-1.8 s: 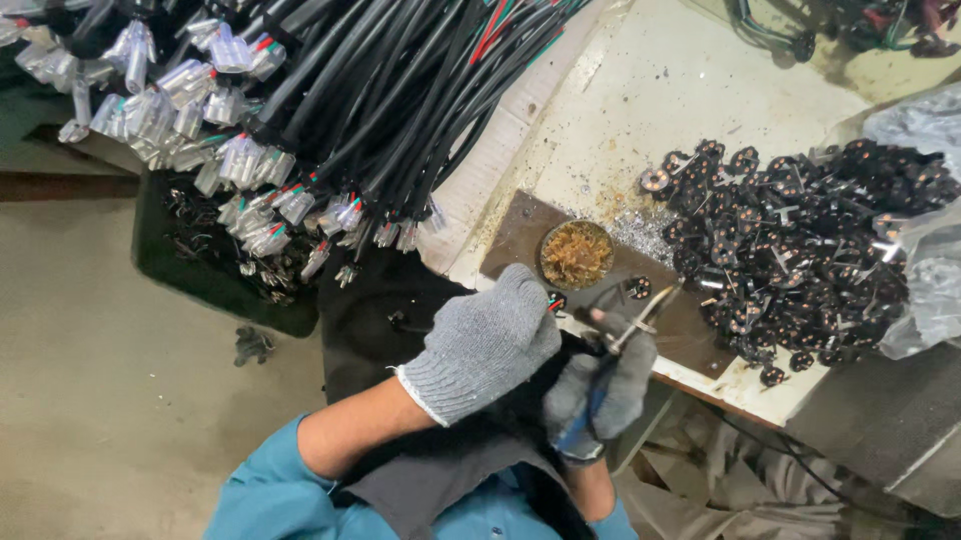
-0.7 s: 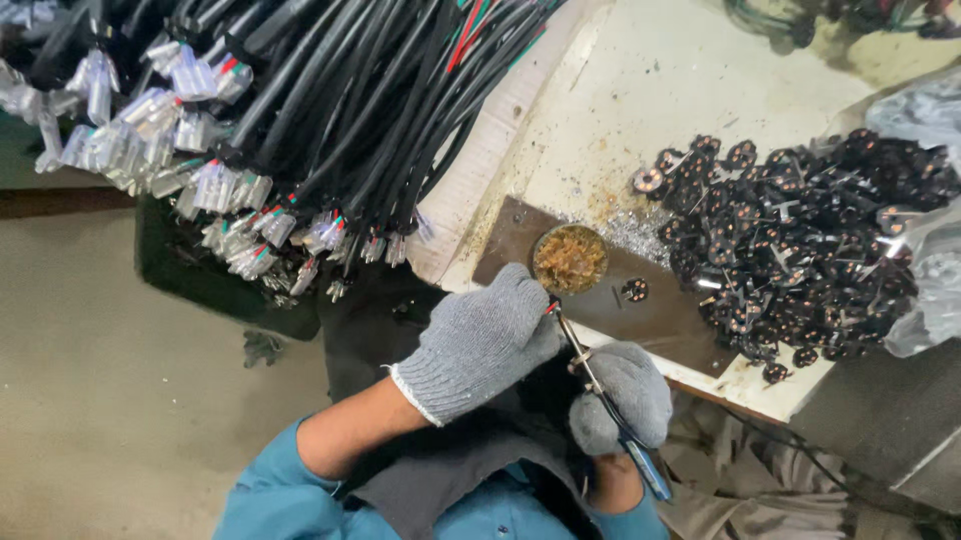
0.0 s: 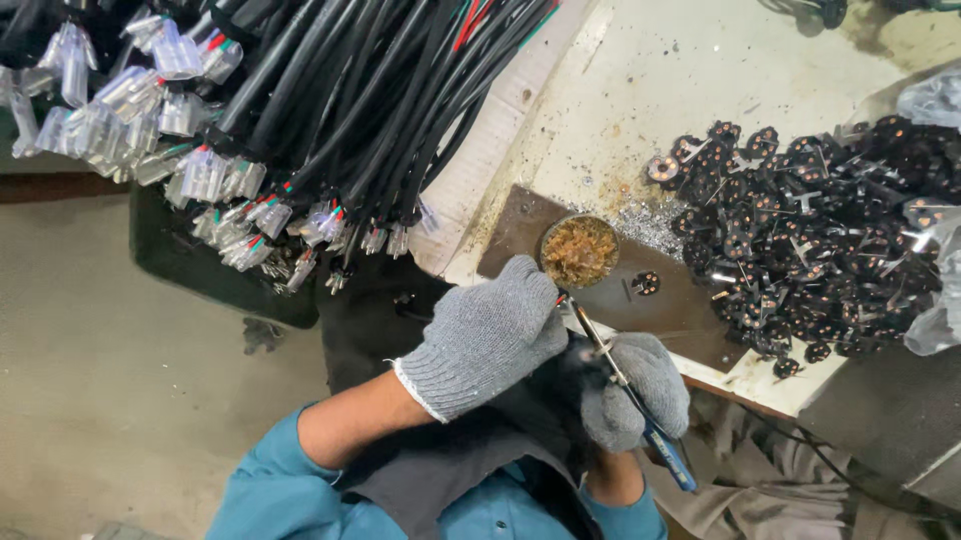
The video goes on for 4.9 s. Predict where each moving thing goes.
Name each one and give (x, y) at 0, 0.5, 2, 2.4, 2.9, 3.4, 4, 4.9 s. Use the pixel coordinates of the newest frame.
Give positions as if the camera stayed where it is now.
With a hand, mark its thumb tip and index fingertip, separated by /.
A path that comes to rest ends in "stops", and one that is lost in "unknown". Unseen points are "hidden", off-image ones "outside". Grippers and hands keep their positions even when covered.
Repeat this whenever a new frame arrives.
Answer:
blue-handled soldering iron: (628, 390) (612, 397) (724, 368) (671, 364) (734, 364) (631, 340) (649, 330) (681, 344)
black cable with colored wires and round terminal: (557, 301) (555, 306) (556, 296) (533, 286) (527, 281) (531, 281) (532, 282) (530, 289)
small black round terminal disc: (646, 282) (646, 282) (646, 282) (646, 282) (646, 282) (599, 291) (596, 298) (596, 298)
left hand: (561, 326)/(539, 304) (562, 329)/(542, 305) (560, 313)/(541, 298) (538, 300)/(515, 292) (533, 294)/(511, 287) (539, 291)/(515, 282) (540, 296)/(515, 289) (536, 299)/(518, 293)
right hand: (605, 367)/(609, 350) (589, 377)/(597, 358) (725, 345)/(743, 322) (660, 341)/(658, 306) (711, 348)/(754, 325) (609, 296)/(645, 284) (629, 301)/(655, 293) (646, 307)/(678, 294)

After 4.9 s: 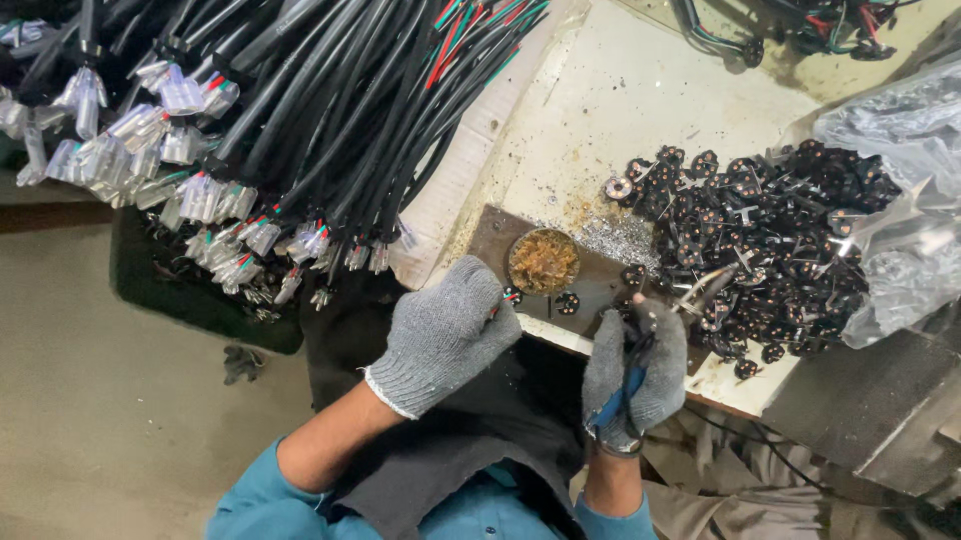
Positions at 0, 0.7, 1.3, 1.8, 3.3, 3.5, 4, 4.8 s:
blue-handled soldering iron: (646, 348) (629, 436) (656, 403) (610, 349) (610, 343) (600, 333) (665, 370) (590, 386)
left hand: (509, 310)/(491, 304) (510, 311)/(489, 307) (508, 310)/(491, 302) (504, 311)/(488, 305) outside (653, 89)/(700, 33) (376, 59)/(359, 70) (504, 388)/(507, 373)
right hand: (613, 315)/(640, 302) (615, 394)/(625, 381) (630, 377)/(659, 360) (602, 323)/(617, 308) (596, 312)/(608, 291) (591, 320)/(599, 298) (633, 328)/(634, 303) (537, 371)/(580, 345)

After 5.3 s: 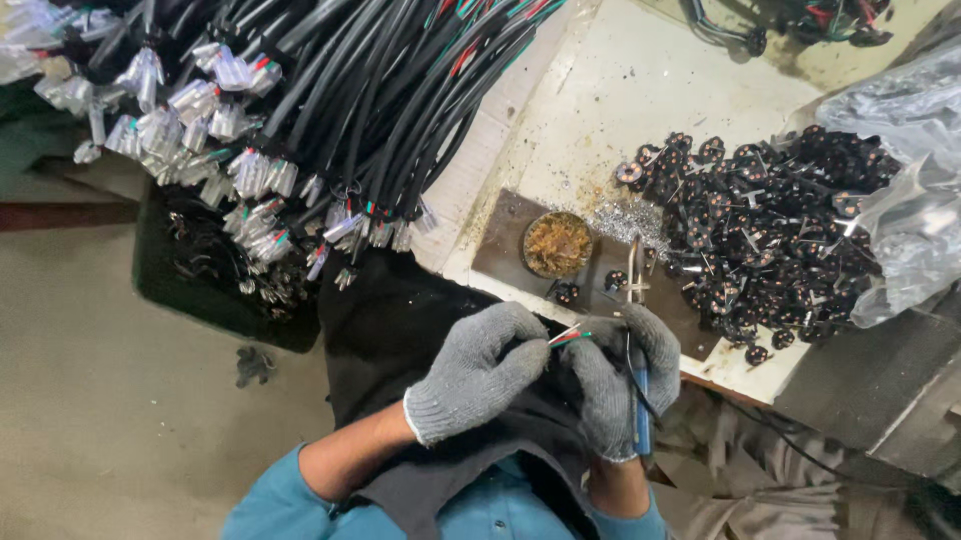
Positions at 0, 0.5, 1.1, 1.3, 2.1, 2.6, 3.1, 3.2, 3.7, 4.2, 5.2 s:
blue-handled soldering iron: (637, 353) (622, 351) (626, 355) (625, 360) (593, 408) (628, 356) (653, 347) (638, 350) (636, 346) (633, 346) (614, 336)
black cable with colored wires and clear connector: (544, 345) (548, 352) (548, 366) (548, 351) (520, 338) (537, 369) (499, 316) (493, 300) (498, 294) (502, 291) (495, 296)
left hand: (541, 351)/(539, 347) (548, 352)/(546, 361) (558, 383)/(556, 364) (552, 362)/(548, 349) (532, 328)/(531, 326) (550, 373)/(547, 358) (531, 320)/(519, 312) (522, 297)/(510, 290) (527, 293)/(512, 282) (532, 291)/(517, 280) (525, 297)/(511, 283)
right hand: (572, 346)/(626, 313) (569, 350)/(616, 308) (575, 352)/(626, 312) (569, 351)/(623, 317) (548, 382)/(611, 368) (566, 355)/(625, 315) (598, 321)/(664, 306) (592, 318)/(653, 303) (590, 320)/(647, 311) (588, 319)/(643, 311) (576, 304)/(603, 295)

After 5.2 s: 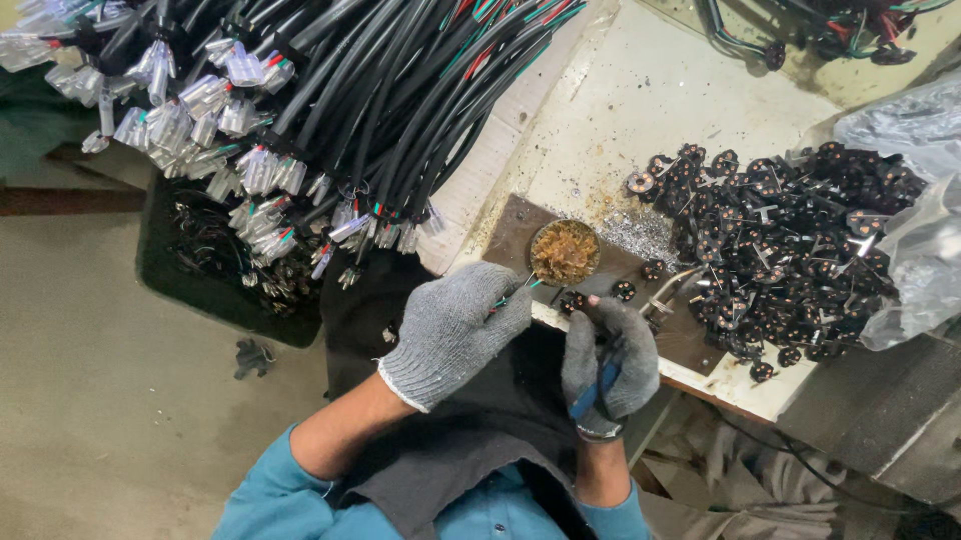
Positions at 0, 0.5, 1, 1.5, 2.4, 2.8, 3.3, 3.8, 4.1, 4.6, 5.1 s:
blue-handled soldering iron: (619, 348) (643, 396) (617, 398) (613, 402) (639, 395) (632, 393) (618, 393) (640, 380) (707, 380) (663, 359) (675, 345)
black cable with colored wires and clear connector: (500, 303) (529, 323) (543, 314) (545, 314) (548, 319) (549, 319) (549, 316) (547, 316) (548, 311) (546, 309) (522, 304)
small black round terminal disc: (572, 301) (554, 301) (553, 300) (556, 307) (559, 309) (559, 309) (559, 307) (557, 306) (560, 304) (555, 304) (538, 286)
left hand: (530, 305)/(516, 290) (554, 323)/(537, 312) (558, 324)/(542, 315) (555, 328)/(535, 323) (561, 332)/(534, 328) (562, 338)/(537, 329) (562, 326)/(536, 322) (560, 325)/(531, 322) (560, 319)/(535, 316) (554, 316)/(532, 314) (536, 306)/(511, 305)
right hand: (581, 313)/(609, 306) (649, 348)/(647, 336) (593, 386)/(604, 362) (592, 385)/(599, 371) (619, 377)/(622, 351) (614, 381)/(619, 357) (597, 374)/(601, 360) (618, 366)/(606, 348) (703, 385)/(703, 357) (654, 315)/(685, 301) (627, 307)/(680, 299)

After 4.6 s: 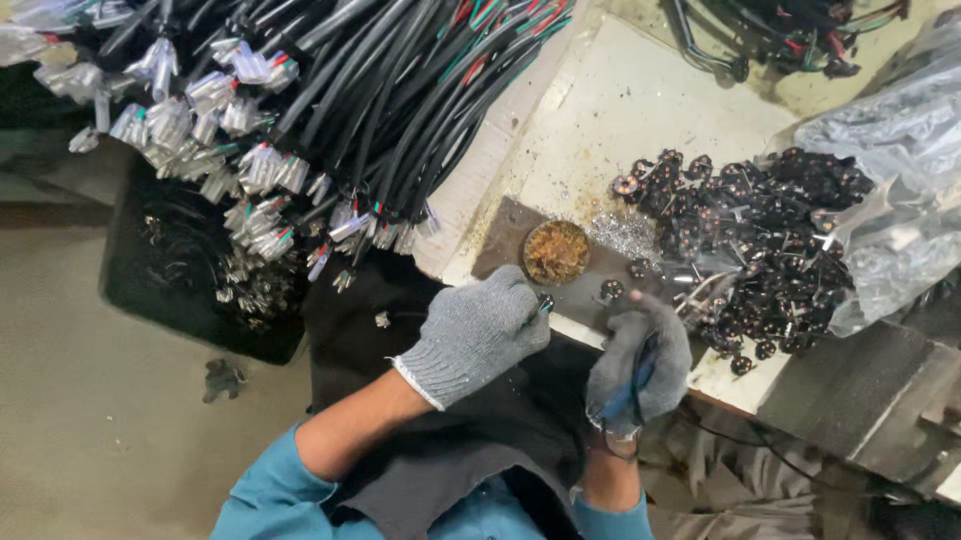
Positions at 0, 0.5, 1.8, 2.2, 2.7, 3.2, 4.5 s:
blue-handled soldering iron: (649, 353) (659, 338) (639, 387) (622, 379) (666, 367) (577, 348) (601, 359)
black cable with colored wires and clear connector: (535, 309) (512, 304) (533, 344) (538, 363) (527, 341) (505, 309) (507, 318)
small black round terminal disc: (544, 303) (527, 286) (551, 311) (564, 341) (544, 333) (536, 311) (549, 333)
left hand: (543, 316)/(522, 314) (525, 305)/(501, 305) (534, 368)/(535, 341) (543, 388)/(538, 366) (531, 356)/(529, 344) (517, 304)/(512, 300) (532, 309)/(515, 307)
right hand: (638, 311)/(667, 296) (612, 305)/(663, 294) (587, 373)/(643, 349) (560, 377)/(617, 349) (601, 341)/(673, 336) (537, 317)/(560, 313) (548, 343)/(585, 329)

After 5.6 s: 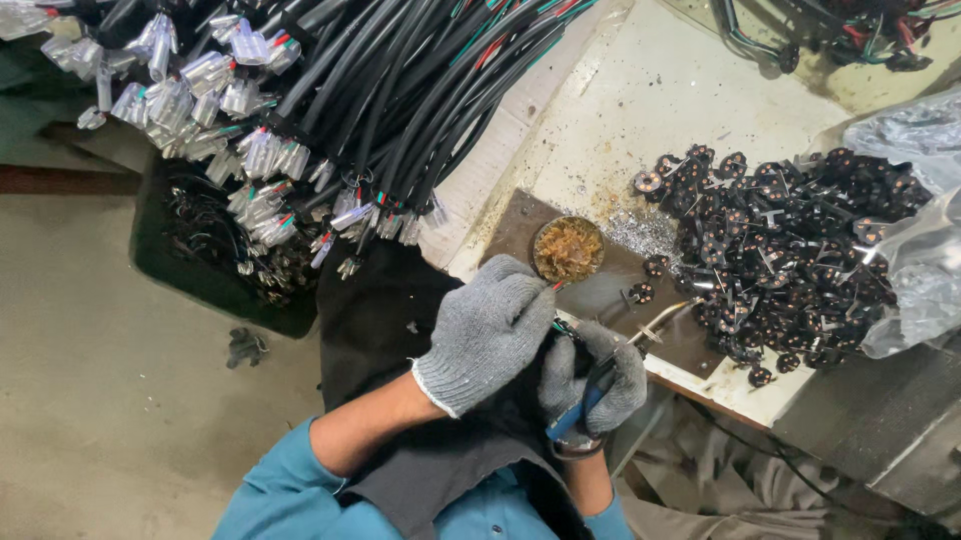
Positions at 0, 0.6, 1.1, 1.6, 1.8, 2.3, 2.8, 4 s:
blue-handled soldering iron: (611, 366) (603, 335) (591, 344) (592, 345) (587, 341) (595, 343) stops
small black round terminal disc: (565, 328) (563, 304) (563, 304) (557, 305) (553, 303) (561, 310) (557, 306) (552, 301)
left hand: (551, 298)/(543, 295) (540, 305)/(538, 298) (550, 299)/(539, 298) (541, 313)/(530, 304) (541, 311)/(530, 304) (547, 303)/(540, 294) (548, 318)/(536, 305) (550, 318)/(537, 310)
right hand: (563, 337)/(579, 331) (558, 317)/(610, 300) (529, 329)/(576, 306) (532, 330)/(587, 309) (530, 321)/(572, 306) (537, 321)/(582, 301) (551, 328)/(597, 316) (555, 331)/(610, 318)

